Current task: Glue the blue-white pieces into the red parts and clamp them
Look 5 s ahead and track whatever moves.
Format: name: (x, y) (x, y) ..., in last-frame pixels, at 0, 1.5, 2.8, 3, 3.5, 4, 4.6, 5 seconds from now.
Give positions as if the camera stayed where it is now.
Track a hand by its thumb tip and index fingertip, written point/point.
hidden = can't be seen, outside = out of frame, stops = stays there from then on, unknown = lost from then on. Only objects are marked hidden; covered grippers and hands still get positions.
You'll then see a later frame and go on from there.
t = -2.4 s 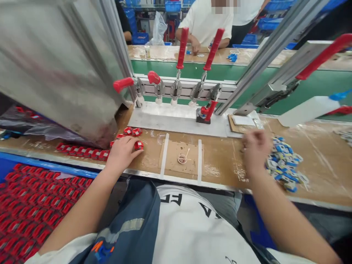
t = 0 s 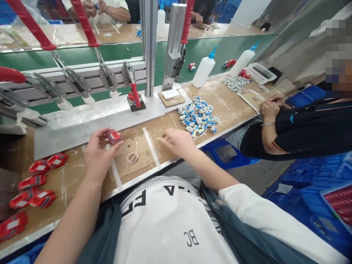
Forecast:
red plastic part: (114, 136) (171, 142) (173, 87) (173, 88) (174, 91) stops
red plastic part: (57, 160) (57, 160) (57, 160) (57, 160) (57, 160) (57, 160) (59, 162) (108, 142)
thin glue stick: (160, 139) hidden hidden hidden hidden hidden (132, 154) (131, 156)
red-handled vertical press lever: (188, 21) (188, 21) (195, 74) (184, 83) (181, 87) stops
red-handled toggle clamp: (135, 95) (135, 95) (135, 95) (135, 95) (132, 93) (137, 80) (134, 65) (134, 65)
left hand: (122, 141)/(109, 129) (175, 138)/(169, 131) (176, 92)/(172, 89) (176, 93)/(172, 90) (142, 103)/(138, 101) (131, 64)/(135, 78) (72, 162)/(49, 170) (109, 148)/(107, 140)
right hand: (158, 141)/(164, 140) (172, 146)/(164, 128) (193, 69)/(186, 67) (185, 92)/(186, 80) (166, 97)/(163, 93) (134, 102)/(132, 99) (132, 155)/(143, 155) (129, 160)/(140, 159)

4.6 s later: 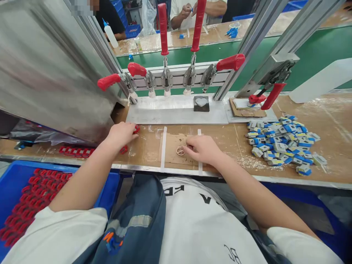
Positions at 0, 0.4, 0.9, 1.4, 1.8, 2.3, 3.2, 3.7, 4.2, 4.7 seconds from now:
red plastic part: (136, 129) (167, 128) (179, 132) (178, 132) (180, 131) (179, 131) (174, 124) (193, 139) (202, 139) (202, 135)
blue-white piece: hidden hidden hidden hidden hidden hidden hidden (257, 151) (216, 142) (207, 137)
thin glue stick: (183, 146) (181, 147) (188, 129) (188, 129) (188, 129) (189, 129) (203, 139) hidden hidden hidden
left hand: (142, 132)/(131, 132) (167, 133)/(169, 126) (181, 137)/(181, 124) (181, 136)/(182, 125) (180, 135)/(183, 125) (181, 135)/(183, 125) (177, 130)/(166, 118) (191, 146)/(184, 128) (196, 147)/(195, 130) (194, 138)/(202, 131)
right hand: (183, 147)/(192, 152) (179, 150)/(188, 154) (192, 122)/(197, 133) (191, 122)/(196, 132) (189, 124)/(194, 134) (190, 123)/(196, 134) (208, 140)/(210, 141) (252, 151)/(252, 148) (211, 148)/(210, 136) (208, 133)/(199, 136)

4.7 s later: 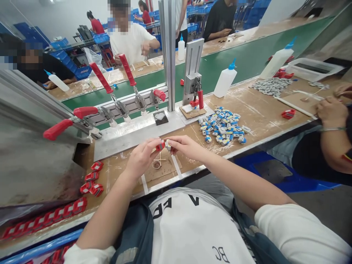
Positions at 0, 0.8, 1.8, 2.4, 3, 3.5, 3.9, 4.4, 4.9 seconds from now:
red plastic part: (194, 103) (194, 103) (194, 103) (194, 103) (194, 103) (194, 103) (194, 103) (195, 103) (188, 90)
red plastic part: (159, 146) (160, 121) (157, 113) (158, 114) stops
blue-white piece: (168, 145) (165, 123) hidden hidden hidden hidden hidden hidden hidden
red-handled vertical press lever: (201, 100) (201, 100) (201, 100) (201, 100) (201, 100) (203, 100) (209, 55) (196, 58) (196, 58)
red-handled toggle clamp: (160, 95) (160, 95) (154, 89) (158, 107) (159, 111) stops
left hand: (160, 150)/(162, 142) (163, 126)/(160, 116) (163, 116)/(159, 111) (163, 116)/(160, 112) (162, 117)/(159, 110) (159, 127)/(153, 115) (143, 147)/(144, 140) (91, 176)/(92, 178) (107, 164)/(104, 164)
right hand: (166, 142)/(163, 147) (161, 120)/(163, 123) (152, 80)/(152, 87) (159, 112)/(159, 112) (161, 122)/(159, 123) (190, 96)/(192, 99) (225, 46)/(210, 64) (194, 107)/(202, 101) (189, 115)/(190, 119)

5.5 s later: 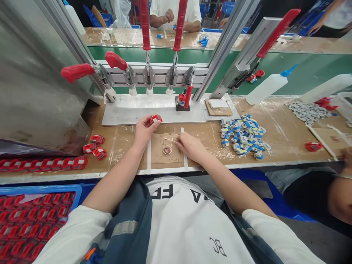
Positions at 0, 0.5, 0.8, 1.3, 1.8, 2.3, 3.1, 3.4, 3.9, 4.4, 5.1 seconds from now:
red plastic part: (156, 119) (160, 123) (160, 123) (162, 124) (163, 124) (164, 129) (165, 129) (165, 130) (165, 129) (164, 125) (198, 138)
thin glue stick: (170, 140) (173, 148) (167, 148) (167, 147) (171, 145) (172, 125) (172, 126) (173, 125) (173, 144) (208, 147) hidden
left hand: (161, 120)/(158, 116) (167, 129)/(164, 120) (167, 129)/(163, 119) (168, 130)/(165, 121) (169, 131)/(166, 122) (171, 134)/(169, 126) (171, 134)/(169, 126) (170, 135)/(169, 126) (170, 133)/(168, 125) (170, 130)/(165, 122) (201, 146)/(196, 133)
right hand: (176, 143)/(178, 145) (183, 147)/(183, 151) (173, 148)/(172, 151) (163, 151)/(165, 151) (169, 146)/(171, 149) (177, 120)/(174, 125) (176, 123)/(173, 130) (177, 121)/(174, 127) (173, 141)/(170, 144) (211, 143)/(208, 140) (225, 135)/(218, 129)

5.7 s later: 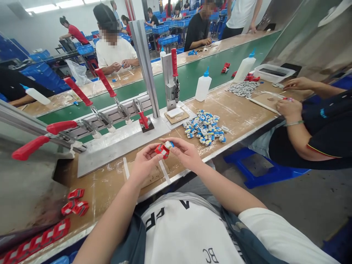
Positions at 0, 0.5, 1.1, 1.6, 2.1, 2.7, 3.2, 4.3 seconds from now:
red plastic part: (162, 151) (163, 165) (174, 149) (177, 118) (174, 107) (175, 108) (175, 108) (168, 114)
red plastic part: (76, 194) (76, 194) (76, 194) (76, 194) (76, 194) (76, 194) (76, 194) (69, 202)
blue-white piece: (169, 145) (172, 162) (175, 142) hidden hidden hidden hidden hidden
red-handled vertical press lever: (174, 62) (174, 62) (174, 62) (174, 62) (172, 57) (186, 97) (185, 98) (174, 111)
left hand: (164, 154)/(162, 148) (164, 152)/(167, 161) (170, 143)/(174, 146) (183, 123)/(181, 115) (180, 109)/(176, 108) (181, 108)/(176, 109) (180, 109)/(176, 109) (70, 202)/(68, 203)
right hand: (170, 150)/(163, 141) (174, 164)/(165, 163) (172, 155)/(171, 133) (177, 116)/(176, 112) (169, 63)/(172, 58) (184, 99)/(183, 91) (186, 101)/(184, 94) (145, 116)/(150, 121)

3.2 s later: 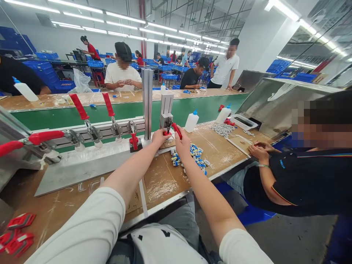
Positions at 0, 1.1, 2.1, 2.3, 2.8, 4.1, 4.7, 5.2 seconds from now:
red plastic part: (21, 221) (13, 230) (78, 197) (105, 189) (118, 180) (119, 181) (114, 177) (113, 181)
thin glue stick: hidden hidden hidden (125, 188) (124, 192) (122, 178) (123, 195) hidden
red-handled toggle clamp: (135, 142) (137, 142) (135, 123) stops
left hand: (171, 136)/(167, 135) (13, 231)/(8, 233) (81, 199)/(80, 191) (106, 194)/(107, 183) (120, 186)/(121, 175) (121, 186)/(123, 176) (118, 183)/(116, 172) (117, 187)/(108, 176)
right hand: (177, 133)/(176, 125) (138, 139)/(141, 143) unknown

